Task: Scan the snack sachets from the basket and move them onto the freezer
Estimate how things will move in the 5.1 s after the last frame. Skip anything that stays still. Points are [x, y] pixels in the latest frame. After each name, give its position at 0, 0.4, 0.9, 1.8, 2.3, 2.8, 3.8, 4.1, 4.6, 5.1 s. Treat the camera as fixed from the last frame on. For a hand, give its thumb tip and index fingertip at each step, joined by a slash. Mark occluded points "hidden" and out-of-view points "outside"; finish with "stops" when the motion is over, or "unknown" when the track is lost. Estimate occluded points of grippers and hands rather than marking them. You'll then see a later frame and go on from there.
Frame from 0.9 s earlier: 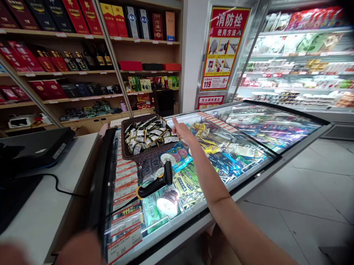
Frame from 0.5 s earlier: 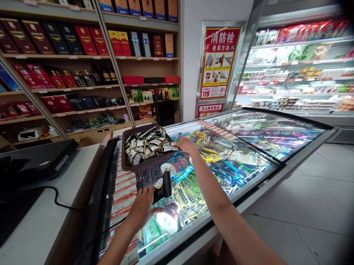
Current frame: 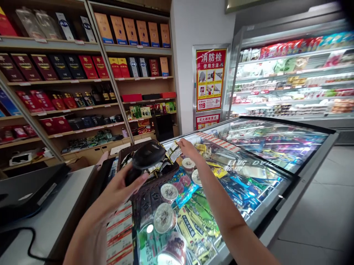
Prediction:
black handheld barcode scanner: [144, 160] [145, 161] [145, 159] [126, 157] [127, 158] [139, 159] [132, 158] [133, 156] [133, 158] [137, 160]
black and gold snack sachet: [174, 152] [178, 148] [181, 148] [194, 145] [194, 146] hidden hidden hidden hidden hidden
black and gold snack sachet: hidden hidden hidden hidden [152, 155] [162, 145] [183, 143] stops
black and gold snack sachet: hidden hidden hidden hidden hidden hidden hidden [160, 163] [159, 162] [168, 157]
left hand: [148, 176]/[146, 176] [148, 169]/[144, 177] [149, 163]/[146, 172] [134, 161]/[131, 167] [134, 162]/[129, 171] [143, 163]/[141, 170] [138, 162]/[134, 168] [139, 162]/[135, 168] [139, 162]/[136, 169] [142, 165]/[138, 173]
right hand: [178, 143]/[180, 146] [185, 138]/[186, 142] [188, 139]/[189, 142] [196, 144]/[198, 142] [163, 155]/[166, 158] [178, 144]/[179, 145] [192, 145]/[194, 143] [163, 158]/[168, 160] [160, 169]/[162, 163] [169, 145]/[170, 152]

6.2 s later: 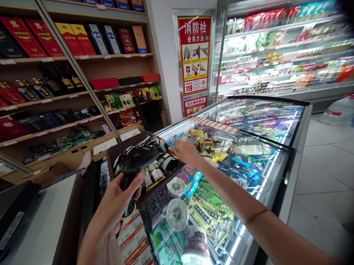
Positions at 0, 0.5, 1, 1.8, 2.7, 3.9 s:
black and gold snack sachet: [165, 158] [166, 148] [172, 149] hidden hidden hidden
black and gold snack sachet: hidden hidden hidden [165, 161] [177, 141] hidden
right hand: [170, 149]/[177, 153] [166, 150]/[170, 148] [175, 137]/[177, 141] [177, 139]/[175, 135] [183, 139]/[182, 136] [173, 161]/[173, 152]

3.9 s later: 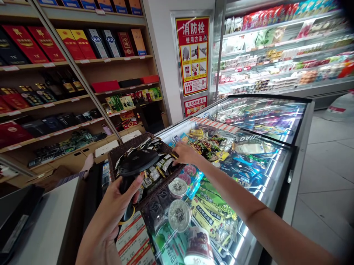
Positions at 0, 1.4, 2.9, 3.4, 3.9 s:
black and gold snack sachet: hidden hidden [154, 173] [172, 151] [175, 149]
right hand: [173, 162]/[174, 153] [168, 170]/[165, 157] [158, 177]/[157, 171] [176, 140]/[177, 143] [180, 138]/[180, 141]

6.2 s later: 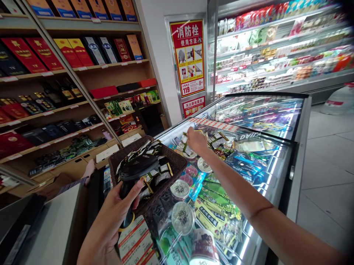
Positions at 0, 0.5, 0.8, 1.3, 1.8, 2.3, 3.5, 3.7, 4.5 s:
black and gold snack sachet: hidden [143, 184] [146, 186] [170, 152] [171, 152] [172, 151] [248, 169] stops
black and gold snack sachet: hidden hidden hidden hidden hidden hidden [162, 171] [162, 169] [170, 149]
left hand: [145, 179]/[139, 191] [139, 177]/[132, 190] [140, 178]/[133, 193] [146, 180]/[140, 192] [149, 180]/[145, 188] [149, 180]/[145, 188] [142, 178]/[137, 193] [143, 178]/[138, 191] [146, 180]/[137, 195]

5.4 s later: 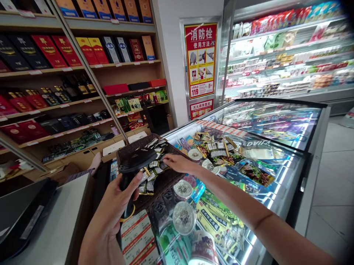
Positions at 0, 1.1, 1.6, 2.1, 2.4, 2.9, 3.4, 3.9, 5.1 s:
black handheld barcode scanner: [134, 166] [136, 165] [140, 165] [148, 169] [145, 167] [137, 166] [135, 167] [142, 166] [137, 166]
black and gold snack sachet: [162, 162] [168, 157] [174, 149] [177, 149] [187, 142] hidden hidden hidden hidden
black and gold snack sachet: hidden hidden hidden hidden hidden hidden [162, 158] [172, 149] [201, 133]
left hand: [144, 171]/[137, 184] [147, 171]/[141, 182] [151, 173]/[142, 186] [158, 177]/[152, 185] [154, 176]/[147, 187] [147, 173]/[139, 184] [146, 172]/[138, 184] [152, 174]/[144, 186] [147, 172]/[139, 183]
right hand: [166, 160]/[165, 160] [173, 153]/[173, 155] [177, 149]/[178, 140] [180, 147]/[177, 140] [193, 141]/[190, 133] [179, 150]/[179, 148] [161, 158]/[157, 159] [179, 143]/[178, 143] [205, 135]/[202, 131]

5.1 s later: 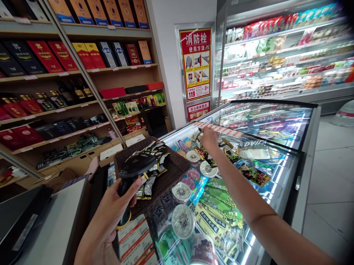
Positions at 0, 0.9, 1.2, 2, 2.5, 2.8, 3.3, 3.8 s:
black handheld barcode scanner: [134, 171] [132, 171] [133, 170] [140, 172] [132, 171] [129, 171] [105, 184] [122, 176]
black and gold snack sachet: hidden [157, 170] [167, 171] [168, 151] [196, 139] hidden hidden hidden
black and gold snack sachet: hidden hidden hidden hidden hidden hidden [139, 176] [167, 152]
left hand: [144, 176]/[137, 188] [142, 176]/[136, 189] [143, 176]/[138, 188] [150, 180]/[140, 193] [142, 177]/[134, 190] [139, 177]/[133, 187] [118, 192]/[111, 200] [135, 183]/[129, 190]
right hand: [203, 136]/[199, 133] [160, 170]/[157, 174] [169, 162]/[171, 157] [175, 147]/[175, 144] [202, 137]/[200, 133] [174, 154]/[172, 155] [143, 178]/[148, 179] [173, 146]/[175, 147]

